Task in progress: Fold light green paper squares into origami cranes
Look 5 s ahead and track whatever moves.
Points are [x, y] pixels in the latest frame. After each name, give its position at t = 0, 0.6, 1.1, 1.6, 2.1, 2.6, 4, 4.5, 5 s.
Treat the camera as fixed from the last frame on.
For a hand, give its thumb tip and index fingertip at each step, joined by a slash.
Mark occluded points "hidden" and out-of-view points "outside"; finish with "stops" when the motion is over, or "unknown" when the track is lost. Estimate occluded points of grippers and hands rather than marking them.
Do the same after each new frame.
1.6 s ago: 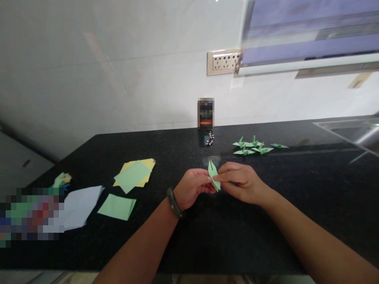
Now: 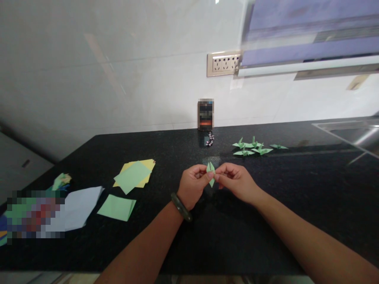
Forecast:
light green origami crane: [211, 174] [212, 181] [212, 180] [211, 181] [212, 182] [211, 186] [211, 181] stops
left hand: [217, 173]/[215, 172] [216, 170]/[219, 179] [216, 172]/[219, 177] [215, 171]/[219, 179] [215, 171]/[218, 183] [217, 173]/[218, 182] [217, 174]/[217, 178] [216, 173]/[216, 177] [214, 171]/[214, 177]
right hand: [213, 176]/[215, 177] [217, 171]/[216, 172] [218, 170]/[216, 172] [216, 177]/[216, 174] [216, 178]/[217, 177] [218, 180]/[219, 179] stops

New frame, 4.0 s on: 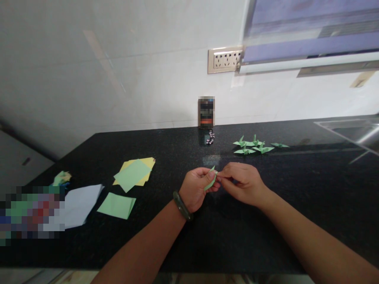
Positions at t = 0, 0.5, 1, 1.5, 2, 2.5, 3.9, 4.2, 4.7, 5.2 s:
light green origami crane: [211, 180] [211, 178] [210, 177] [209, 176] [211, 178] [211, 176] [216, 171] [216, 175] [215, 170] [215, 166]
left hand: [217, 172]/[218, 176] [217, 171]/[217, 175] [215, 169]/[215, 175] [212, 167]/[213, 174] [215, 170]/[214, 172] [215, 169]/[214, 165] [217, 173]/[216, 178] [216, 172]/[212, 181] [211, 169]/[211, 178] [210, 167]/[216, 174]
right hand: [221, 180]/[217, 181] [220, 179]/[217, 181] [219, 179]/[217, 182] [224, 174]/[220, 175] [217, 175]/[217, 180] [216, 172]/[218, 178] [217, 167]/[217, 175] [216, 172]/[221, 177] [219, 169]/[222, 175] [220, 166]/[225, 175]

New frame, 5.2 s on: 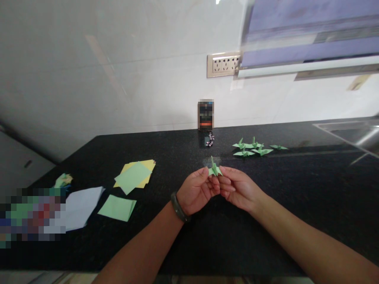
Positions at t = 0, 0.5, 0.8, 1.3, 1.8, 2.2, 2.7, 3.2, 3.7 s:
light green origami crane: [214, 169] [215, 168] [215, 168] [215, 168] [217, 166] [237, 153] [216, 173] [215, 168] [215, 165]
left hand: [210, 169]/[215, 176] [208, 168]/[213, 175] [208, 168]/[212, 176] [208, 168]/[212, 177] [208, 168]/[208, 176] [199, 163]/[200, 170] [211, 169]/[212, 178] [208, 168]/[206, 176] [204, 165]/[203, 175]
right hand: [219, 168]/[224, 177] [221, 167]/[224, 176] [221, 167]/[223, 176] [221, 167]/[224, 176] [225, 163]/[231, 177] [233, 158]/[237, 167] [221, 166]/[228, 176] [227, 166]/[232, 176] [228, 160]/[233, 171]

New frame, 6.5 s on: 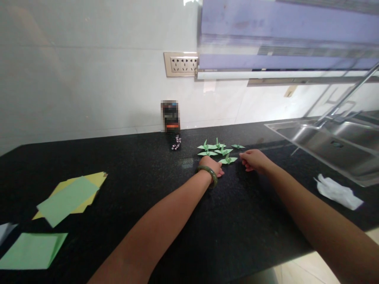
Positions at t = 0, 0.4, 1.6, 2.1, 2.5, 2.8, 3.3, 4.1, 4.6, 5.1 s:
light green paper square: [67, 200] [67, 200] [64, 203] [69, 200] [38, 206] [122, 191] [175, 189] [166, 185] [165, 178] [167, 180]
left hand: [223, 159]/[221, 160] [206, 172]/[204, 176] unknown
right hand: [237, 156]/[241, 161] [244, 147]/[246, 154] [79, 206]/[91, 186] [80, 207]/[93, 189] [58, 195]/[69, 192] [133, 173]/[151, 176] [189, 165]/[190, 169] [185, 195]/[175, 190] [183, 172]/[183, 175] [177, 175]/[181, 174]

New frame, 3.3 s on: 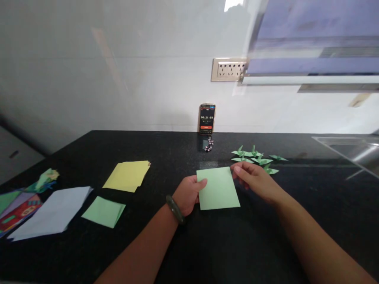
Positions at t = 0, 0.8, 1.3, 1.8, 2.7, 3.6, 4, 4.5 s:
light green paper square: [217, 188] [211, 181] [214, 174] [214, 176] [214, 179] [214, 180] stops
left hand: [211, 180]/[215, 178] [204, 174]/[210, 171] [208, 178]/[216, 171] [212, 180]/[214, 176] [209, 177]/[208, 179] stops
right hand: [232, 167]/[229, 171] [228, 196]/[219, 189] [226, 173]/[224, 176] [222, 175]/[223, 175] [223, 174]/[224, 181] stops

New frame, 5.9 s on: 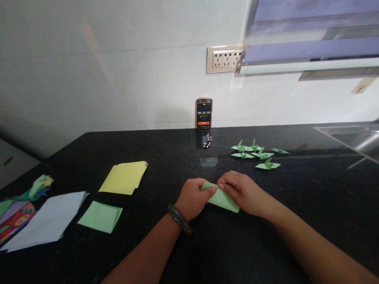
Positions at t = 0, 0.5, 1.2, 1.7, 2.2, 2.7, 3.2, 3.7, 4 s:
light green paper square: [221, 197] [215, 186] [219, 179] [219, 178] [227, 189] [226, 198] [225, 201] [232, 185] [239, 176]
left hand: [217, 187]/[215, 194] [214, 179]/[215, 179] [215, 180]/[212, 185] [214, 178]/[215, 180] [221, 185]/[221, 190] [222, 190]/[222, 196] [224, 191]/[223, 198] [221, 189]/[222, 198] [216, 183]/[216, 195]
right hand: [222, 185]/[219, 191] [221, 177]/[219, 183] [225, 172]/[224, 178] [225, 171]/[224, 176] [216, 185]/[217, 180] [220, 176]/[222, 176] [219, 182]/[225, 187] [230, 171]/[234, 174] [240, 162]/[243, 164]

